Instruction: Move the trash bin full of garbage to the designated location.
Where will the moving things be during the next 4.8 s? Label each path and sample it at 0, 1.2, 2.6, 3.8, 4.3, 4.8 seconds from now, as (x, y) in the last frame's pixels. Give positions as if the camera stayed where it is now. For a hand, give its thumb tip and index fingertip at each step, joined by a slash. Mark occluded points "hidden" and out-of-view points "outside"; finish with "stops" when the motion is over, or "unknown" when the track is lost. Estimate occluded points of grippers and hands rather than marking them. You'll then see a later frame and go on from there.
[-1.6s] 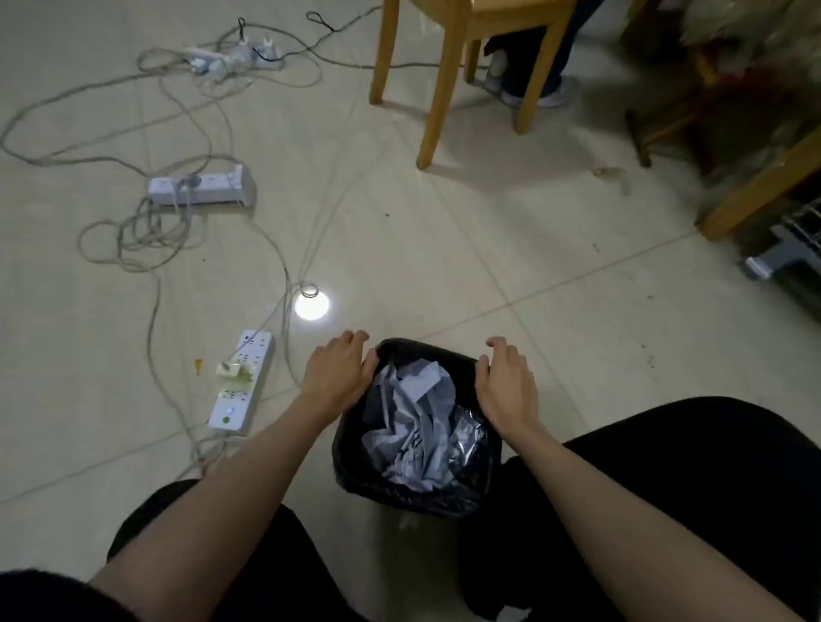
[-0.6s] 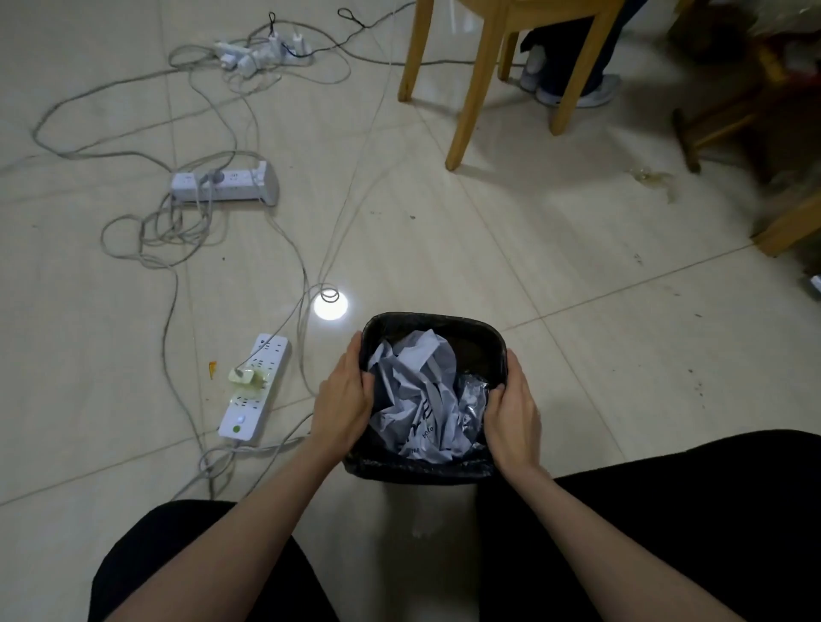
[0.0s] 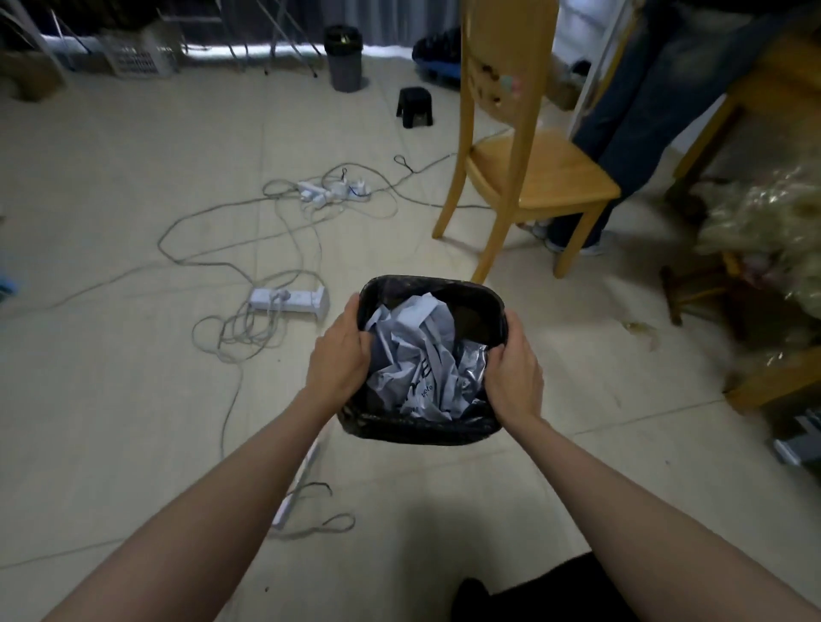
small rectangular trash bin: (426, 364) outside outside outside outside outside
black garbage bag with blue drawstring: (426, 358) outside outside outside outside outside
right hand: (503, 348)/(504, 310) outside outside outside outside outside

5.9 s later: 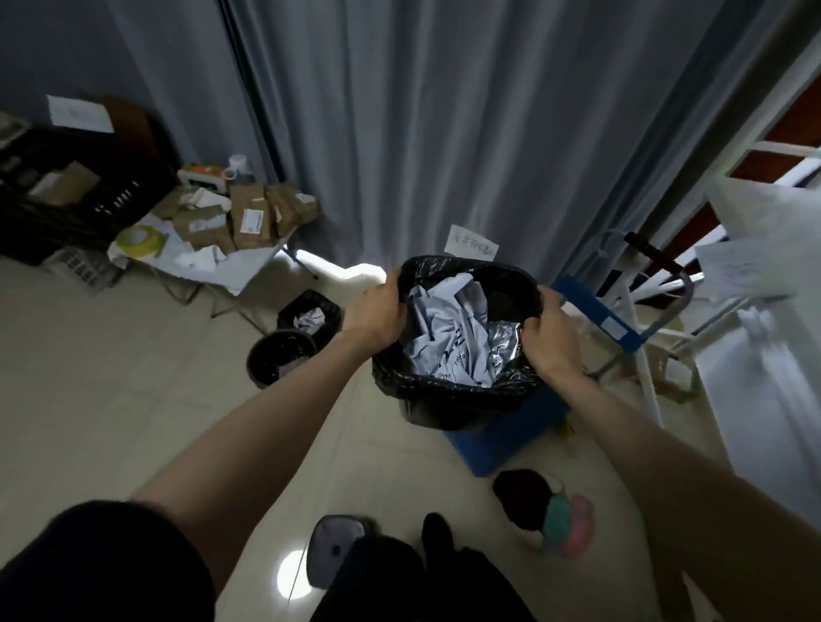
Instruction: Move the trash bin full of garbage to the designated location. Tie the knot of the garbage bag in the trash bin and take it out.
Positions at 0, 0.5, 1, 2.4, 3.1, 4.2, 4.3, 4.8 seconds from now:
small rectangular trash bin: (459, 349) (424, 276) (375, 249) (379, 373) (377, 381) (380, 392) stops
black garbage bag with blue drawstring: (459, 332) (422, 268) (376, 249) (381, 369) (378, 376) (382, 380) stops
left hand: (400, 296)/(399, 265) (365, 248)/(359, 220) (332, 228)/(335, 201) (358, 356)/(360, 340) (359, 364)/(357, 348) (394, 379)/(393, 379) (402, 399)/(397, 397) (394, 398)/(393, 402)
right hand: (536, 317)/(539, 287) (479, 249)/(476, 225) (424, 249)/(429, 228) (408, 367)/(413, 354) (403, 380)/(413, 363) (414, 396)/(412, 397) (413, 396)/(412, 396) (414, 393)/(415, 391)

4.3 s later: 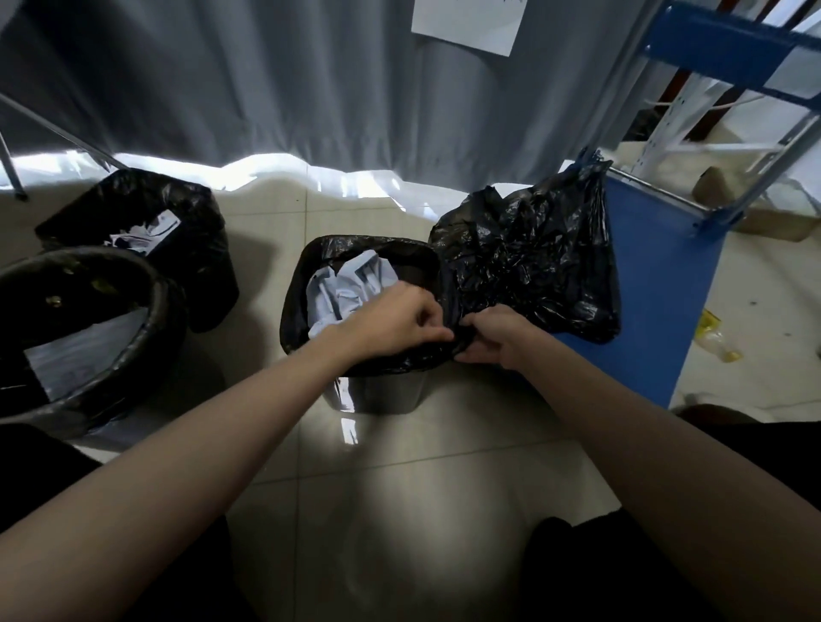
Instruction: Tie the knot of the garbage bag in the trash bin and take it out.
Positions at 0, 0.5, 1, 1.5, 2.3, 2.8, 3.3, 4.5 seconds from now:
black garbage bag with blue drawstring: (372, 307) (380, 312) (380, 316) (379, 318) (388, 321) (382, 321) stops
left hand: (448, 334)/(431, 335) (419, 340)/(426, 350) (304, 230)/(306, 228) (316, 242)/(328, 247) (342, 241)/(345, 246) (304, 253)/(301, 253) (309, 252)/(292, 233) (393, 395)/(381, 372)
right hand: (463, 324)/(461, 325) (465, 314)/(467, 308) (459, 271)/(452, 268) (445, 256)/(450, 256) (448, 254)/(448, 240) (448, 256)/(460, 259) (471, 277)/(483, 279) (462, 281)/(460, 243)

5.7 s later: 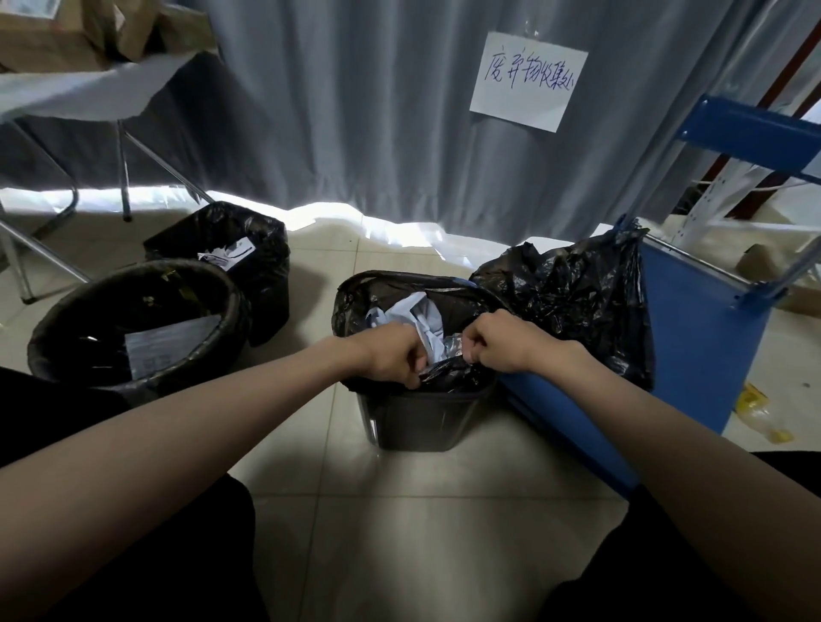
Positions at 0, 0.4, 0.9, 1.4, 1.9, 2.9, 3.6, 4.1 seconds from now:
left hand: (415, 381)/(415, 376) (372, 361)/(387, 351) (352, 364)/(358, 357) (374, 334)/(353, 331) (355, 327)/(336, 336) (440, 268)/(442, 249) (443, 221)/(435, 225) (433, 212)/(426, 216)
right hand: (483, 348)/(474, 364) (491, 364)/(487, 375) (489, 382)/(493, 376) (476, 345)/(495, 339) (511, 331)/(515, 327) (474, 269)/(474, 270) (469, 276)/(483, 275) (511, 304)/(504, 302)

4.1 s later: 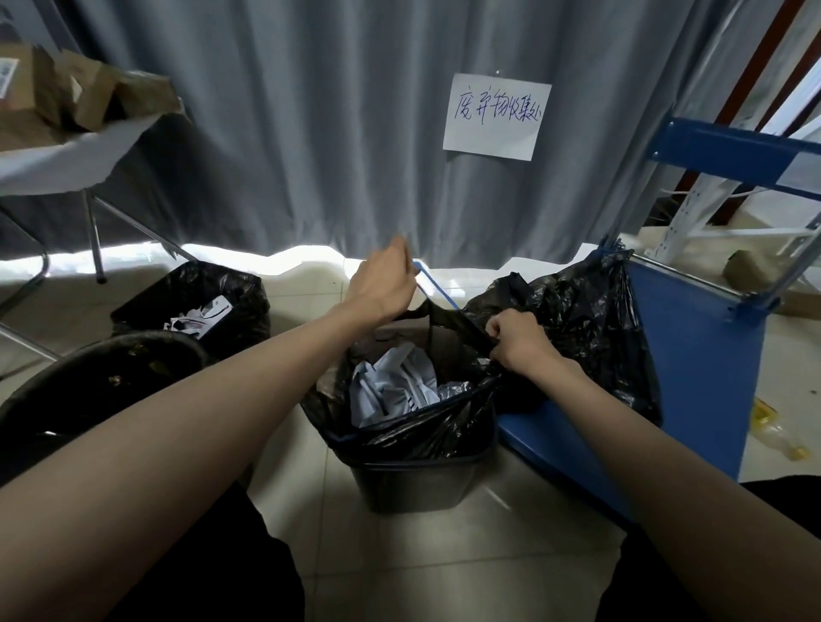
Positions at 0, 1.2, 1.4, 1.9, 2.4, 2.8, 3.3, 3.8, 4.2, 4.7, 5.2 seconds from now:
black garbage bag with blue drawstring: (405, 389) (412, 389) (414, 387) (412, 388) (413, 388) (413, 392) (408, 400) stops
left hand: (413, 263)/(406, 268) (387, 312)/(388, 306) (431, 322)/(425, 298) (450, 306)/(442, 303) (429, 276)/(414, 283) (428, 341)/(389, 353) (408, 396)/(382, 394) (376, 406)/(381, 391) (387, 374)/(389, 374) (406, 305)/(408, 304) (388, 396)/(394, 379)
right hand: (504, 350)/(496, 351) (486, 281)/(490, 270) (464, 272)/(476, 264) (473, 269)/(462, 280) (474, 348)/(489, 344) (460, 340)/(478, 337) (424, 404)/(425, 399) (423, 413)/(425, 401) (402, 410)/(412, 408) (391, 378)/(395, 363) (415, 349)/(407, 360)

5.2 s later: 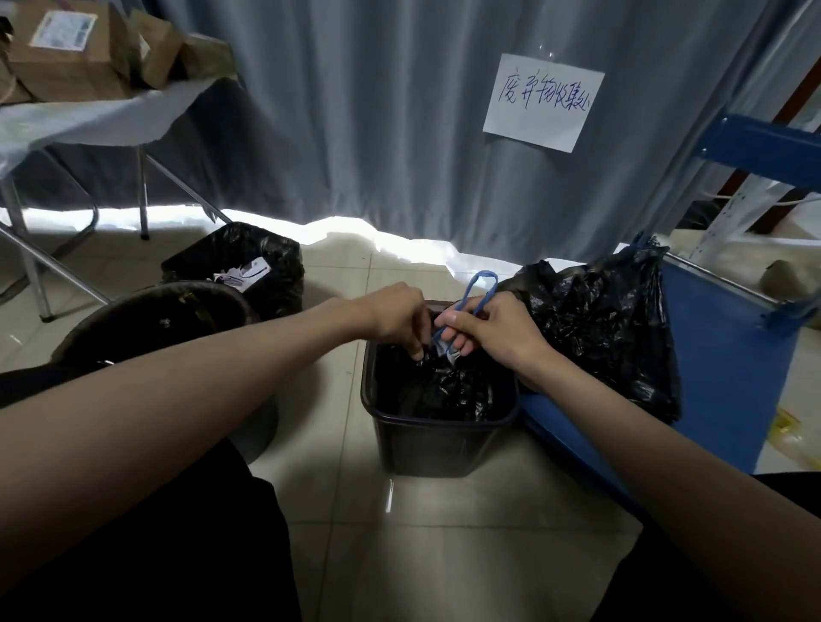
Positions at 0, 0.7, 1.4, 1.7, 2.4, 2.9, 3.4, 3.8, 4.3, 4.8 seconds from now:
left hand: (419, 358)/(426, 344) (455, 338)/(443, 332) (442, 307)/(431, 310) (440, 302)/(430, 304) (440, 308)/(427, 311) (431, 280)/(423, 286) (448, 253)/(440, 255) (470, 250)/(465, 250) (445, 270)/(446, 270) (374, 258)/(385, 270)
right hand: (449, 316)/(441, 325) (460, 309)/(471, 293) (442, 367)/(454, 368) (454, 319)/(466, 327) (483, 305)/(477, 305) (500, 235)/(472, 246) (485, 233)/(462, 247) (454, 266)/(440, 283) (461, 260)/(438, 282) (466, 270)/(456, 278)

